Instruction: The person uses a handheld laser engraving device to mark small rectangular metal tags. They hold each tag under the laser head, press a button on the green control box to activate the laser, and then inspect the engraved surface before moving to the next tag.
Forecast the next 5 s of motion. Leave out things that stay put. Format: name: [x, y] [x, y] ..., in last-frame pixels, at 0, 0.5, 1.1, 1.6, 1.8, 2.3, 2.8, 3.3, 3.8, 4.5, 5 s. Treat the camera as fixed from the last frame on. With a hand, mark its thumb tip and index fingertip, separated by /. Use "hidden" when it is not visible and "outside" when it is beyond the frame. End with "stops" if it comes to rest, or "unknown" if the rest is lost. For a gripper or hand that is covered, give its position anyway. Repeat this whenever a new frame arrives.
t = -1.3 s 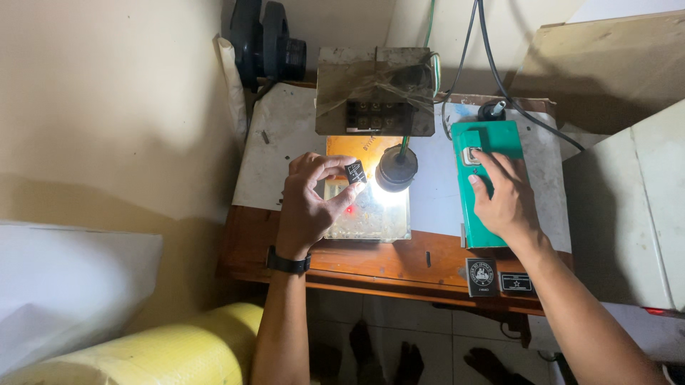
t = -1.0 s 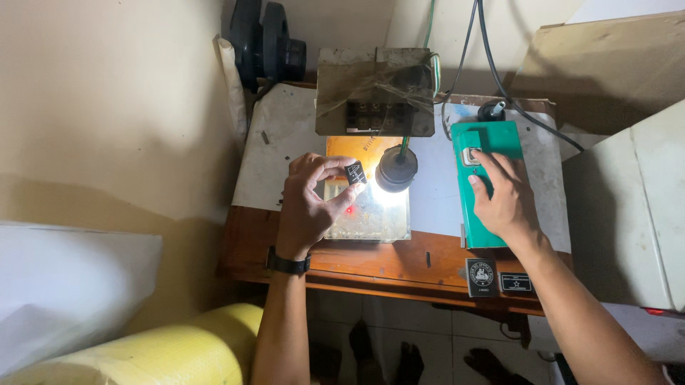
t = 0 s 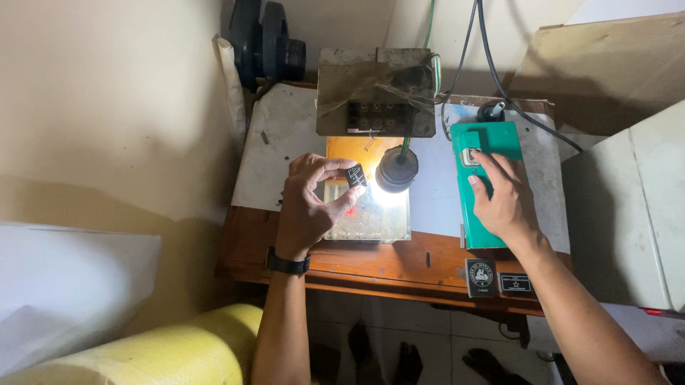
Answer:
small black tag with white signature mark: [355, 176] [356, 178] [354, 189] [390, 239] [401, 247] [406, 254] [416, 265] [408, 258] [414, 262] [414, 268] [398, 247]
left hand: [357, 191]/[352, 164] [357, 194]/[352, 167] [358, 204]/[351, 173] [402, 259]/[387, 226] [409, 263]/[396, 235] [415, 271]/[403, 242] [425, 277]/[411, 250] [422, 269]/[398, 246] [431, 285]/[401, 253] [410, 280]/[400, 256] [399, 262]/[385, 241]
right hand: [475, 179]/[474, 155] [475, 179]/[474, 155] [474, 180]/[474, 154] [443, 235]/[443, 222] [428, 252]/[424, 241] [423, 255]/[423, 255] [438, 262]/[434, 267] [441, 280]/[461, 304] [430, 267]/[429, 255] [426, 282]/[425, 253] [408, 258]/[408, 233]

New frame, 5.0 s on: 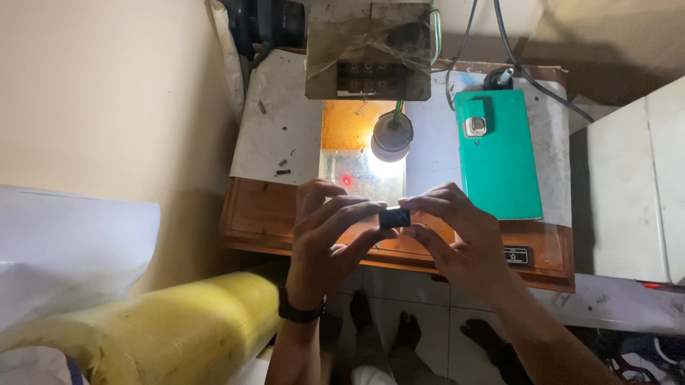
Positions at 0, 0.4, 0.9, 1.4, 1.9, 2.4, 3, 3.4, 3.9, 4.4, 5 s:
small black tag with white signature mark: [394, 218] [398, 222] [404, 239] [409, 254] [411, 253] [417, 253] [465, 262] [508, 243] [530, 234] stops
black rectangular tag with white star and border: [515, 256] [515, 256] [515, 256] [515, 256] [515, 256] [515, 256] [515, 256] [515, 256] [515, 256] [515, 256] [529, 256]
left hand: [395, 233]/[381, 212] [400, 235]/[390, 213] [409, 255]/[396, 224] [418, 267]/[412, 239] [416, 266]/[411, 240] [418, 263]/[417, 237] [462, 273]/[465, 237] [473, 278]/[464, 253] [477, 273]/[464, 252] [476, 275]/[463, 252] [489, 276]/[469, 246]
right hand: [404, 229]/[405, 203] [407, 234]/[407, 202] [407, 249]/[409, 222] [413, 261]/[412, 236] [417, 262]/[419, 236] [425, 262]/[426, 239] [470, 272]/[475, 252] [515, 253]/[520, 234] [543, 246]/[544, 227] [538, 262]/[539, 237] [537, 274]/[538, 248]

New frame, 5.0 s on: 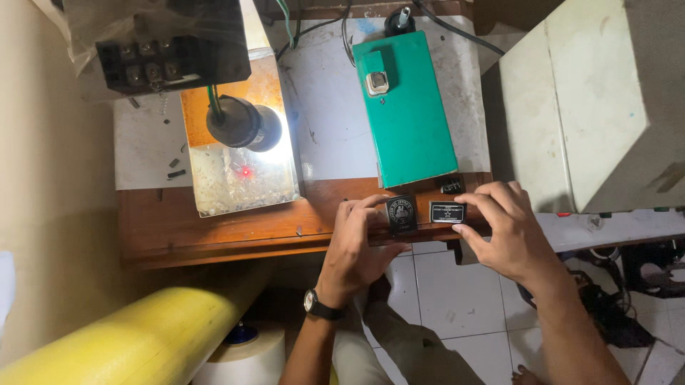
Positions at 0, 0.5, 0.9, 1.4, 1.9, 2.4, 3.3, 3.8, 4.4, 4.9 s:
black rectangular tag with white star and border: [447, 213] [387, 232] [328, 241] [292, 232] [252, 218] [170, 175] [177, 133] [182, 135] [190, 136] [191, 137]
left hand: [409, 243]/[384, 218] [389, 263]/[367, 211] [337, 256]/[319, 218] [303, 251]/[279, 214] [263, 238]/[236, 205] [192, 193]/[152, 158] [201, 148]/[167, 118] [204, 150]/[172, 121] stops
right hand: [461, 227]/[458, 201] [406, 251]/[400, 211] [350, 260]/[342, 216] [324, 246]/[318, 202] [282, 229]/[273, 192] [383, 134]/[383, 112] [375, 111]/[377, 79] [370, 108]/[368, 82] stops

